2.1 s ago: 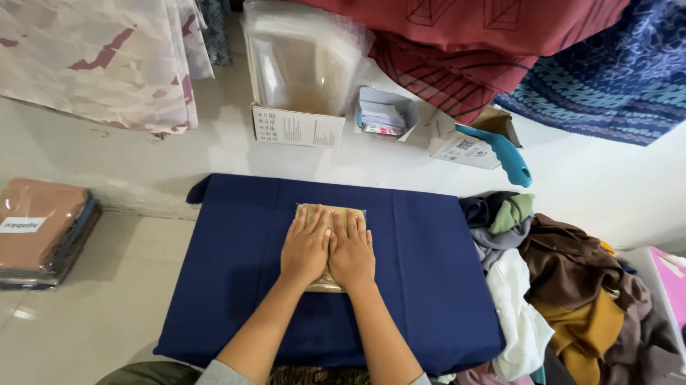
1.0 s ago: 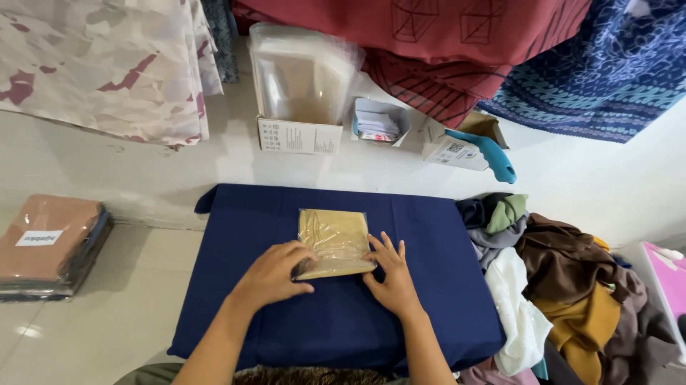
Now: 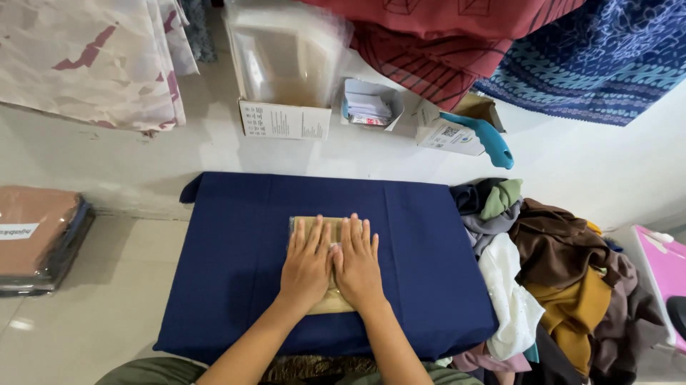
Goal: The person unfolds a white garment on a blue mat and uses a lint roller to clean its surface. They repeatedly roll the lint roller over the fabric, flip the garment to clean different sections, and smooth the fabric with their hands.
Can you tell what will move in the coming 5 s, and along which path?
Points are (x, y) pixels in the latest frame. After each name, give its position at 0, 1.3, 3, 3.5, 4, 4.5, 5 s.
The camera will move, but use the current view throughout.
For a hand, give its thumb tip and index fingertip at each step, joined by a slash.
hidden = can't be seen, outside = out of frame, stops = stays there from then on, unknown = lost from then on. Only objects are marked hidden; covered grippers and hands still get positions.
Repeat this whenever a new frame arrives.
yellow garment in clear plastic bag: (327, 263) (320, 269) (20, 220) (28, 217) (20, 225) (12, 230) (12, 230)
white garment: (509, 299) (509, 299) (509, 299) (509, 299) (509, 299) (509, 299) (490, 275)
left hand: (333, 252)/(331, 223) (320, 256)/(316, 233) outside (0, 232)/(1, 239) outside (212, 210)/(200, 195) (299, 260)/(302, 250)

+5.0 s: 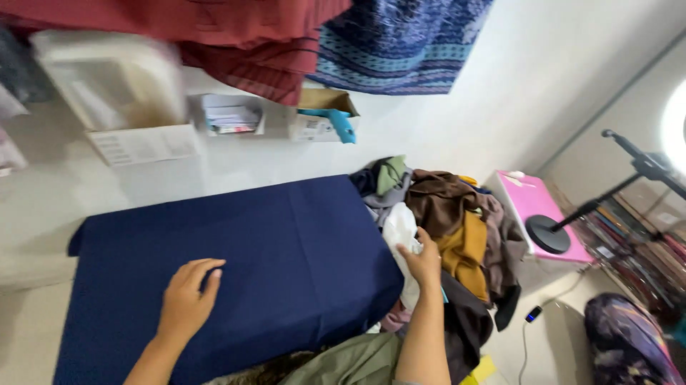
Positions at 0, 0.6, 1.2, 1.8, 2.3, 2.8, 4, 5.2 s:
white garment: (402, 241) (448, 249) (444, 243) (379, 245) (237, 315) (165, 373) (270, 363) outside
left hand: (218, 273)/(220, 263) (226, 279)/(230, 271) (365, 230)/(365, 230) (244, 204)/(245, 187) (112, 288)/(111, 278) (110, 302)/(112, 287) (303, 377)/(310, 377) (193, 287)/(183, 263)
right hand: (399, 249)/(417, 231) (477, 243)/(467, 238) (384, 249)/(376, 251) (397, 267)/(399, 238) (306, 318)/(298, 296) (300, 307)/(294, 292) (289, 304)/(295, 270) (319, 306)/(306, 287)

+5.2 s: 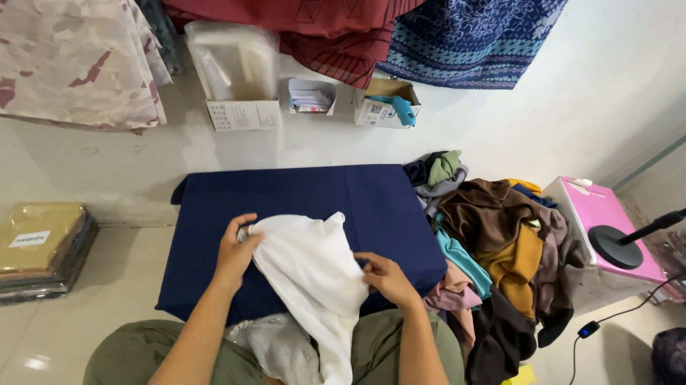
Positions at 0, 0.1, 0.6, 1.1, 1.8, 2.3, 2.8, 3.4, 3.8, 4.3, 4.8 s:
white garment: (313, 287) (310, 285) (309, 286) (318, 277) (330, 294) (331, 298) (334, 283) (338, 281) (338, 275) (361, 290) (356, 313)
left hand: (264, 238)/(258, 218) (260, 246)/(256, 228) (283, 248)/(277, 217) (366, 279)/(357, 229) (307, 278)/(310, 274) (345, 231)/(338, 238) (372, 221)/(356, 228) (378, 213)/(359, 225) (332, 244)/(318, 241) (263, 266)/(254, 267) (221, 292)/(215, 276)
right hand: (365, 275)/(356, 257) (360, 257)/(356, 246) (328, 252)/(330, 238) (356, 254)/(367, 236) (371, 260)/(373, 225) (374, 253)/(371, 235) (379, 239)/(375, 236) (371, 237)/(372, 237) (405, 239)/(404, 236) (483, 206)/(477, 207) (540, 188)/(536, 186)

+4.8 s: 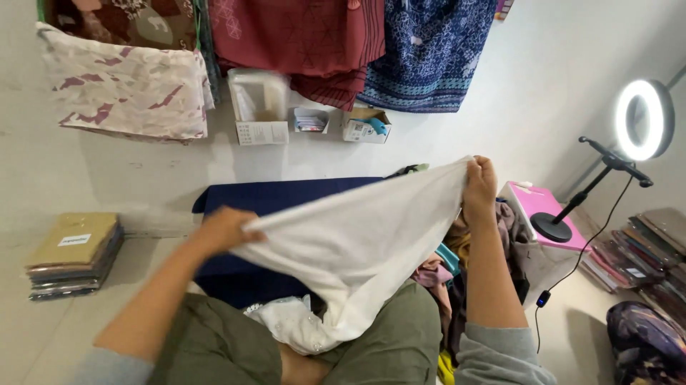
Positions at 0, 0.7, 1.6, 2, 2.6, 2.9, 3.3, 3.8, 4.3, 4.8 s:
white garment: (354, 251) (306, 190) (307, 203) (301, 225) (300, 219) (300, 217) (306, 221) (301, 222) (305, 228) (306, 234)
left hand: (260, 236)/(255, 229) (178, 133)/(171, 113) (196, 142)/(194, 145) (220, 179)/(216, 184) (223, 186)/(221, 186) (270, 234)/(271, 227) (243, 243)/(237, 248) (214, 247)/(207, 253) (206, 266)/(205, 255) (197, 257)/(197, 252)
right hand: (471, 161)/(469, 161) (476, 137)/(475, 135) (424, 157)/(426, 157) (382, 180)/(384, 183) (386, 192)/(391, 188) (355, 225)/(356, 220) (381, 238)/(383, 245) (403, 246)/(407, 244) (405, 258)/(404, 252) (415, 253)/(411, 245)

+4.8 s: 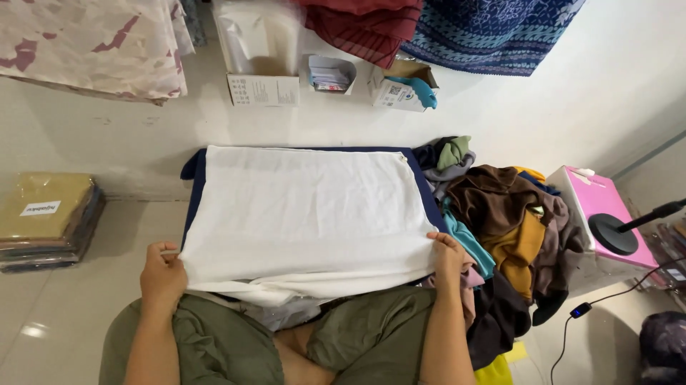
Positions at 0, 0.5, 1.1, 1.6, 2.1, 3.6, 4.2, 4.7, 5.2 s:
white garment: (311, 225) (310, 224) (308, 226) (302, 220) (303, 204) (286, 218) (286, 218) (292, 210) (307, 204)
blue lint roller: (418, 88) (418, 88) (418, 88) (418, 88) (418, 88) (336, 169) (190, 182) (290, 266) (238, 153)
left hand: (175, 257)/(176, 248) (174, 254)/(165, 251) (233, 228)/(225, 211) (247, 213)/(237, 196) (244, 199)/(237, 179) (149, 201)/(150, 193) (154, 203)/(161, 197) (219, 213)/(212, 197) (219, 214)/(210, 197)
right hand: (436, 245)/(432, 235) (438, 240)/(448, 235) (366, 233)/(368, 215) (382, 212)/(393, 194) (374, 175)/(382, 159) (360, 204)/(362, 186) (208, 202)/(204, 185) (306, 300)/(304, 278) (245, 179)/(249, 158)

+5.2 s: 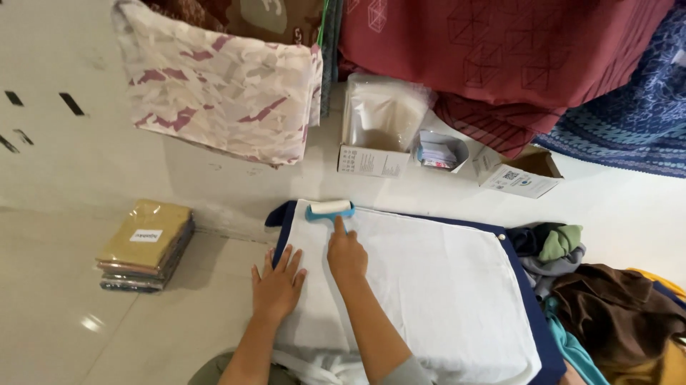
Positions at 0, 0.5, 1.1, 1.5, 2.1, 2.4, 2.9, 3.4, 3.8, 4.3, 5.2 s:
white garment: (407, 291) (401, 299) (407, 294) (402, 300) (395, 293) (396, 293) (400, 297) (398, 292) (396, 300) (392, 295) (396, 292)
blue lint roller: (331, 212) (396, 357) (371, 220) (410, 358) (399, 218) (419, 275) (456, 310) (439, 234) (486, 356) (453, 226) (509, 300)
left hand: (304, 272)/(298, 251) (305, 274)/(301, 255) (304, 272)/(296, 252) (306, 274)/(295, 250) (324, 283)/(317, 257) stops
right hand: (334, 240)/(341, 220) outside/(406, 356) (372, 250)/(381, 232) outside/(435, 381) (403, 247)/(411, 229) (428, 317)/(437, 289) (468, 350)/(476, 323) (447, 264)/(456, 245) outside/(518, 375) (462, 246)/(468, 232) (526, 337)/(536, 313)

